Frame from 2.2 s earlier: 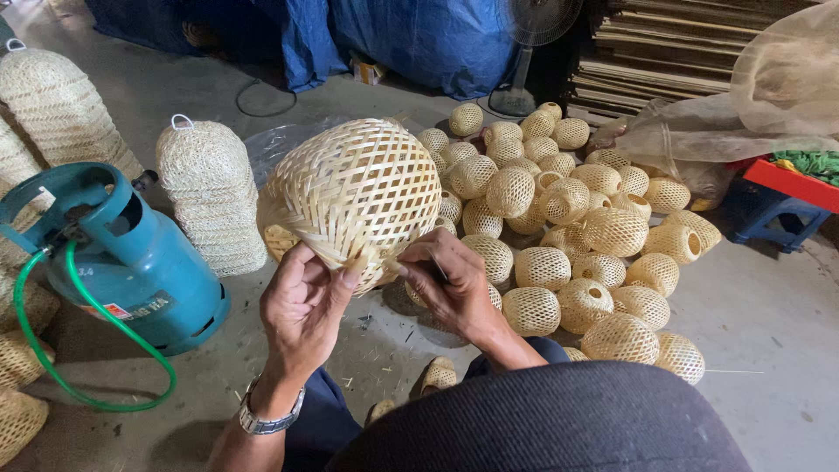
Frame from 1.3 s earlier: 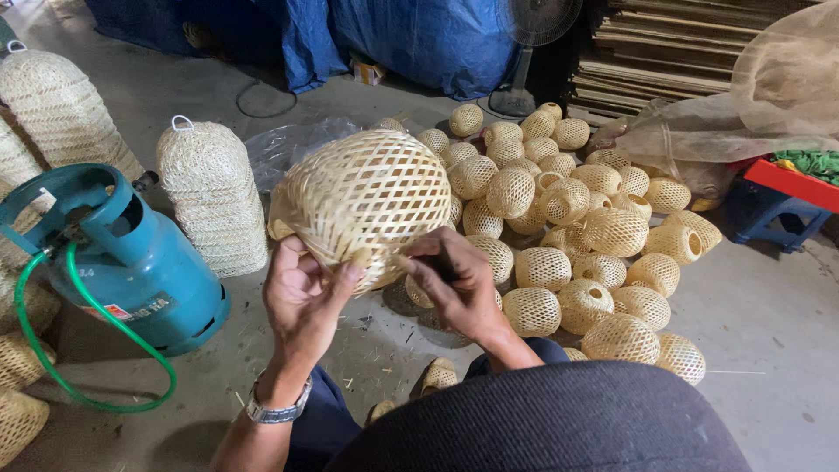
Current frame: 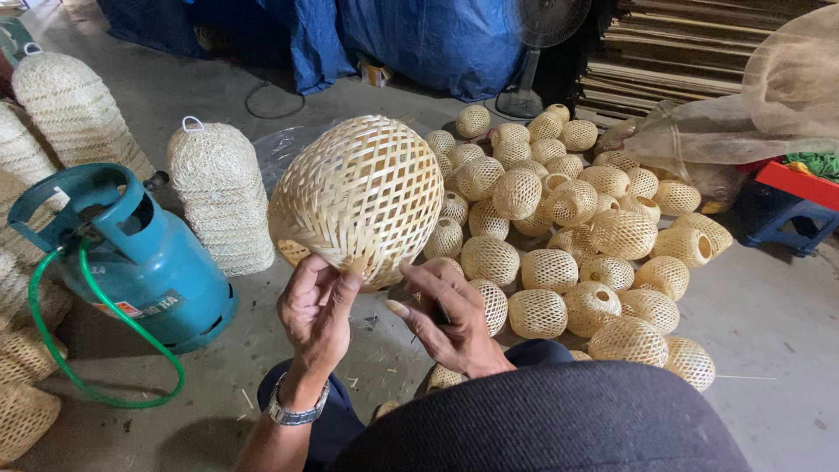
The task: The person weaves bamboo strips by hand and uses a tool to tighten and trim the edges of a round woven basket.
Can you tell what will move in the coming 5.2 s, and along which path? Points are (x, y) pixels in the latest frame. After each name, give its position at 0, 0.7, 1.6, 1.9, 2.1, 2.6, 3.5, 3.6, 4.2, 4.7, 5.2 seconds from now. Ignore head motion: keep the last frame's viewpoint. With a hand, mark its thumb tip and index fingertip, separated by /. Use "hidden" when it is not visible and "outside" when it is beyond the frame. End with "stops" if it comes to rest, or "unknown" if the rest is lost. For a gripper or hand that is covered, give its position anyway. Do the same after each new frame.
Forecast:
large woven bamboo basket: (357, 201) (402, 229) (399, 238) (398, 231) (393, 230) (386, 231) (383, 241) (385, 237) (394, 227) stops
knife with wooden handle: (438, 312) (499, 274) (486, 306) (483, 296) (498, 293) (539, 286) hidden hidden (471, 278) (470, 277) (472, 270)
left hand: (352, 274)/(349, 254) (310, 238)/(327, 222) (328, 236)/(339, 227) (320, 241)/(337, 220) (317, 246)/(326, 220) (311, 245)/(320, 222) (313, 226)/(328, 213) (317, 225)/(329, 212) (327, 224)/(333, 202) (323, 226)/(328, 201) (325, 232)/(329, 205)
right hand: (399, 314)/(405, 273) (483, 254)/(473, 216) (444, 253)/(457, 225) (440, 269)/(463, 222) (474, 257)/(481, 216) (455, 276)/(451, 230) (514, 262)/(521, 227) (488, 285)/(497, 244) (461, 279)/(474, 231) (461, 278)/(474, 228) (460, 275)/(463, 234)

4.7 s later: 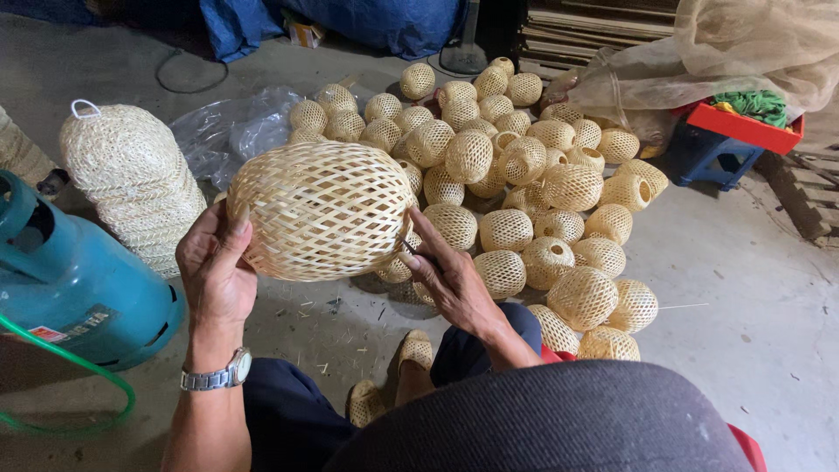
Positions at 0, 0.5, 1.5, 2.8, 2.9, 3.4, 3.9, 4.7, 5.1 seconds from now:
large woven bamboo basket: (321, 211) (321, 208) (312, 198) (302, 201) stops
knife with wooden handle: (417, 258) (417, 250) (445, 280) (413, 245) (414, 246) (415, 246) (417, 257) (422, 275) (404, 258)
left hand: (240, 223)/(244, 192) (243, 229)/(244, 197) (285, 247)/(272, 230) (289, 277)/(255, 244) (283, 276)/(247, 245) (282, 277)/(247, 243) (307, 283)/(271, 249) (260, 267)/(236, 235) (264, 267)/(243, 237)
right hand: (407, 260)/(415, 205) (405, 258)/(404, 212) (448, 212)/(446, 185) (396, 238)/(400, 198) (398, 244)/(412, 195) (395, 246)/(421, 189) (407, 235)/(405, 203) (398, 274)/(399, 219) (382, 253)/(396, 186)

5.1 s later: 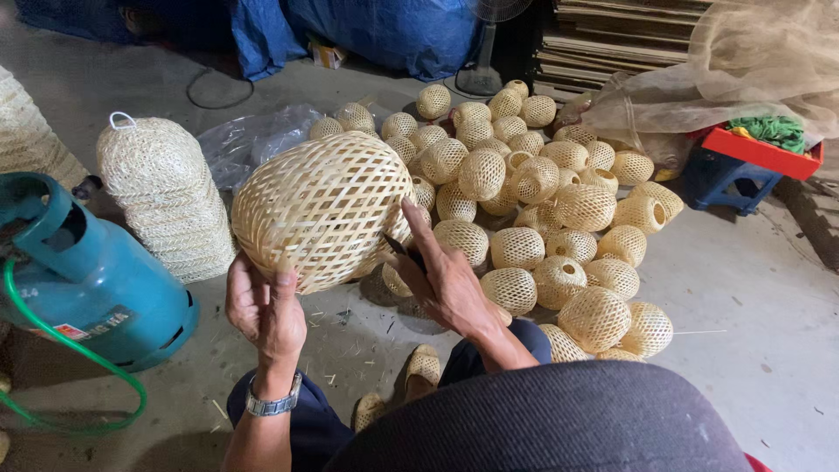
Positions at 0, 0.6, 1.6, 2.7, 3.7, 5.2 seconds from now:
large woven bamboo basket: (324, 211) (341, 220) (354, 227) (339, 208) (347, 215) (368, 233)
knife with wooden handle: (417, 266) (440, 260) (422, 259) (471, 254) (400, 306) (466, 276)
left hand: (285, 270)/(267, 242) (295, 267)/(279, 238) (325, 264)/(312, 221) (323, 269)/(308, 237) (322, 266)/(327, 247) (297, 266)/(307, 247)
right hand: (395, 261)/(412, 198) (412, 258)/(418, 221) (392, 276)/(384, 254) (435, 249)/(459, 208) (370, 317)/(377, 259) (448, 236)/(445, 203)

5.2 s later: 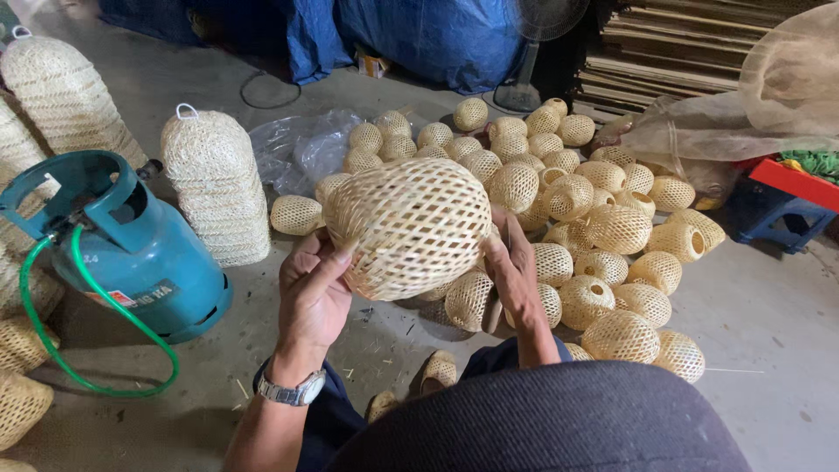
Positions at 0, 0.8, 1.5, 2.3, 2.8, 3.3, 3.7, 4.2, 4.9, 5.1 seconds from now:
large woven bamboo basket: (408, 227) (420, 220) (420, 227) (384, 189) (407, 200) (395, 194) (400, 194) (402, 219) (400, 229) (401, 229)
knife with wooden handle: (498, 278) (500, 265) (500, 270) (459, 287) (428, 311) (456, 312) (443, 308) (441, 304) (474, 293) (471, 295)
left hand: (341, 251)/(351, 234) (358, 258)/(371, 228) (389, 251)/(391, 218) (374, 260)/(375, 243) (367, 263)/(372, 242) (369, 265)/(372, 249) (380, 268)/(375, 247) (368, 262)/(361, 234) (369, 253)/(372, 235) (371, 252)/(375, 239)
right hand: (484, 236)/(482, 205) (490, 219)/(484, 203) (494, 209)/(490, 221) (426, 286)/(421, 265) (392, 316)/(406, 261) (388, 322)/(401, 256) (405, 312)/(402, 259) (421, 296)/(413, 255) (407, 318)/(402, 261) (407, 314)/(404, 258)

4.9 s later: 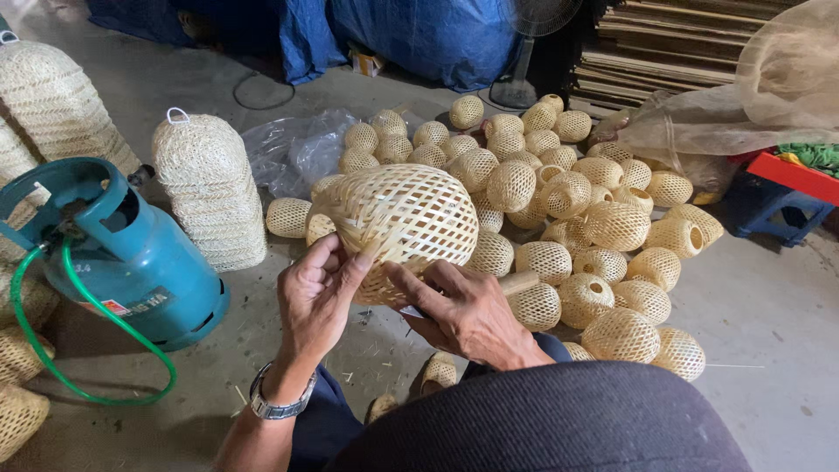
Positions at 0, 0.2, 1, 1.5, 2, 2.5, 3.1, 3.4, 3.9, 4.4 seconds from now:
large woven bamboo basket: (395, 232) (396, 232) (386, 223) (382, 212) (399, 202) (361, 178) (367, 182) (375, 180) (366, 184) (376, 190)
knife with wooden handle: (469, 295) (466, 297) (460, 297) (463, 295) (451, 294) (440, 293) (442, 277) (438, 279) (449, 281) (422, 297)
left hand: (363, 257)/(366, 239) (365, 255)/(369, 242) (363, 264)/(370, 240) (371, 272)/(374, 232) (371, 272)/(367, 231) (385, 283)/(379, 256) (380, 288)/(371, 253) (372, 274)/(358, 239) (369, 268)/(356, 236) (366, 269)/(352, 231)
right hand: (403, 321)/(396, 264) (403, 317)/(398, 261) (405, 302)/(404, 255) (408, 303)/(404, 250) (417, 292)/(416, 264) (413, 265)/(418, 257) (406, 272)/(413, 275) (408, 271)/(404, 252) (417, 276)/(414, 249) (401, 288)/(400, 249)

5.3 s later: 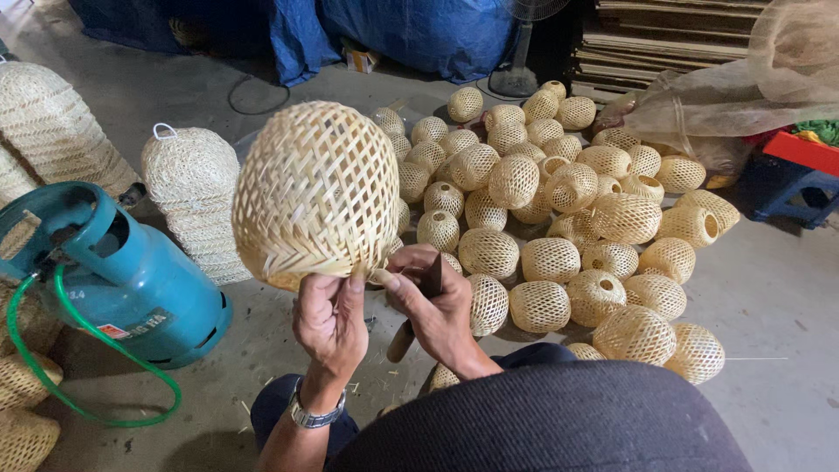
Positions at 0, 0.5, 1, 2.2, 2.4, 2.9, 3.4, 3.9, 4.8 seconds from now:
large woven bamboo basket: (316, 195) (316, 187) (310, 188) (308, 193) (309, 194) (308, 199) (293, 207) (304, 197) (317, 203)
knife with wooden handle: (417, 309) (415, 296) (424, 296) (422, 300) (422, 300) (418, 301) (414, 301) (419, 301) (395, 324)
left hand: (357, 278)/(351, 266) (364, 284)/(353, 271) (358, 288)/(349, 274) (361, 287)/(351, 276) (366, 289)/(350, 277) (366, 291)/(355, 281) (367, 288)/(352, 280) (357, 292)/(343, 288) (341, 296)/(338, 284)
right hand: (390, 279)/(391, 266) (386, 279)/(395, 274) (386, 272)/(395, 267) (390, 286)/(391, 269) (395, 293)/(394, 270) (394, 294)/(394, 268) (393, 294)/(393, 262) (386, 285)/(385, 272) (367, 311)/(376, 267)

